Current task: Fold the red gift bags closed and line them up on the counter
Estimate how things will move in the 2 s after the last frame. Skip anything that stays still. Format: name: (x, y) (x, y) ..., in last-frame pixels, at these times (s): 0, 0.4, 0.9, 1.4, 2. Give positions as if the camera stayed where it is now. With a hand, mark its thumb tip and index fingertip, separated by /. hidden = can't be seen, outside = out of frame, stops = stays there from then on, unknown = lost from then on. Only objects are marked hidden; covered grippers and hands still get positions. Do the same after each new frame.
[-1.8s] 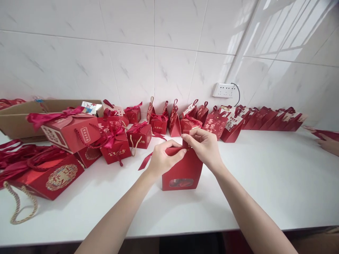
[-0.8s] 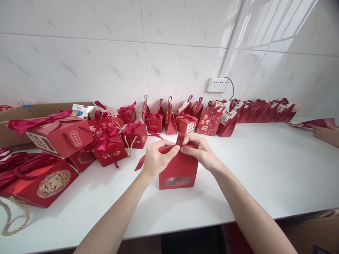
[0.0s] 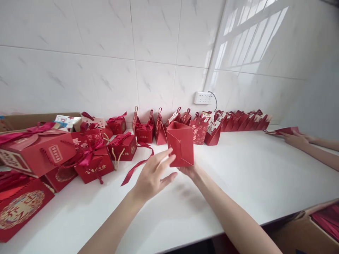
red gift bag with window and flower clasp: (181, 145) (183, 147) (202, 162) (172, 149) (166, 158)
left hand: (175, 172)/(175, 156) (174, 172)/(180, 168) (184, 194)/(193, 185) (175, 174)/(161, 147) (156, 150)/(167, 153)
right hand: (182, 141)/(174, 145) (176, 147)/(172, 151) (187, 146)/(175, 162) (182, 141)/(170, 145) (181, 144)/(182, 146)

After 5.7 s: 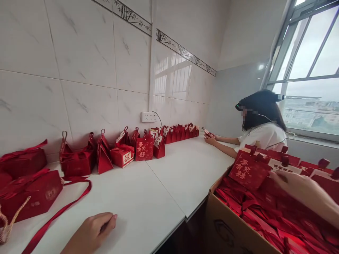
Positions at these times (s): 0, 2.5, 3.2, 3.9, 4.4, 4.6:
red gift bag with wedding couple card: hidden (125, 144) (102, 179) (89, 190) (90, 189) (85, 204)
left hand: (116, 217)/(104, 234) (86, 139)/(100, 142) (72, 135)/(81, 137) (78, 135)/(90, 132) unknown

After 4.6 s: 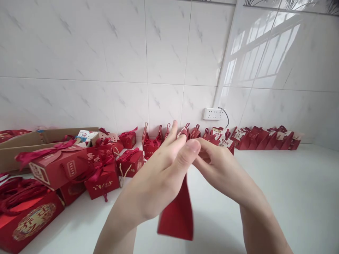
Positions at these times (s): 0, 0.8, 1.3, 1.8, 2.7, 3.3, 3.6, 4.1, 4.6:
red gift bag with wedding couple card: (178, 205) (200, 203) (199, 207) (203, 208) (201, 208) (201, 211) (201, 208) (202, 209) (205, 202)
left hand: (195, 146)/(195, 136) (190, 145)/(189, 145) (195, 139)/(188, 145) (195, 133)/(187, 143) (190, 134)/(182, 145) (192, 135)/(184, 147) (190, 135)/(184, 145) (197, 137)/(190, 147) (199, 152)/(199, 161)
right hand: (185, 158)/(182, 155) (194, 159)/(191, 160) (192, 166)/(190, 165) (202, 165)/(201, 166) (201, 165)/(197, 165) (203, 164)/(200, 170) (197, 164)/(196, 158) (195, 160)/(192, 166) (205, 149)/(203, 158)

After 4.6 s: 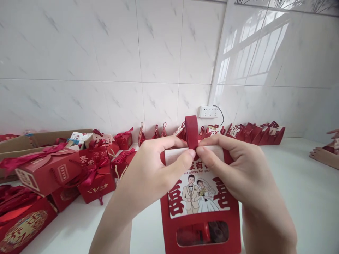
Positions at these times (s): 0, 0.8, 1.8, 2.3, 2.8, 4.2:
red gift bag with wedding couple card: (199, 200) (200, 198) (222, 133) (249, 143) (203, 137) (205, 121)
left hand: (192, 151)/(192, 159) (188, 149)/(185, 163) (193, 144)/(191, 118) (228, 179)/(233, 146) (183, 124)/(180, 126) (172, 125)/(173, 116)
right hand: (198, 147)/(197, 156) (197, 146)/(196, 154) (249, 125)/(244, 108) unknown

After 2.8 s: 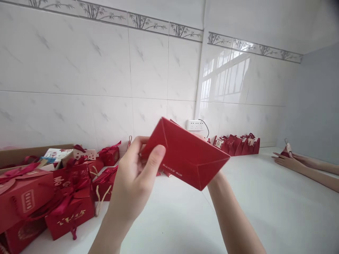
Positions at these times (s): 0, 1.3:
red gift bag with wedding couple card: (185, 153) (186, 138)
left hand: (165, 144)/(163, 144) (156, 143)/(159, 133)
right hand: (194, 134)/(188, 144) (212, 129)/(206, 124)

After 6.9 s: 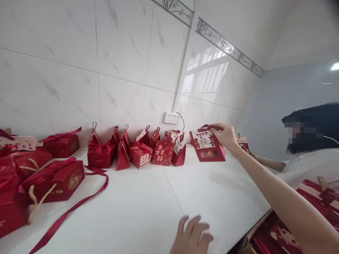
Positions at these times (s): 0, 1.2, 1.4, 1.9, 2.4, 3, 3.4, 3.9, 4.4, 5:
red gift bag with wedding couple card: (208, 146) (112, 240) (112, 251) (117, 249) outside outside outside outside outside outside
left hand: (213, 244)/(215, 236) (115, 147)/(117, 161) (116, 149)/(116, 168) (119, 153)/(101, 185) (109, 150)/(88, 189) (104, 154)/(92, 194) (104, 154)/(92, 192) (115, 157)/(88, 195) (118, 158)/(85, 198) (125, 164)/(103, 204)
right hand: (210, 129)/(208, 128) (131, 182)/(121, 175) (130, 181)/(104, 184) (136, 178)/(121, 182) (125, 181)/(109, 187) (119, 185)/(106, 182) (122, 184)/(100, 187) (125, 189)/(110, 193) (124, 187)/(116, 195) (133, 182)/(133, 190)

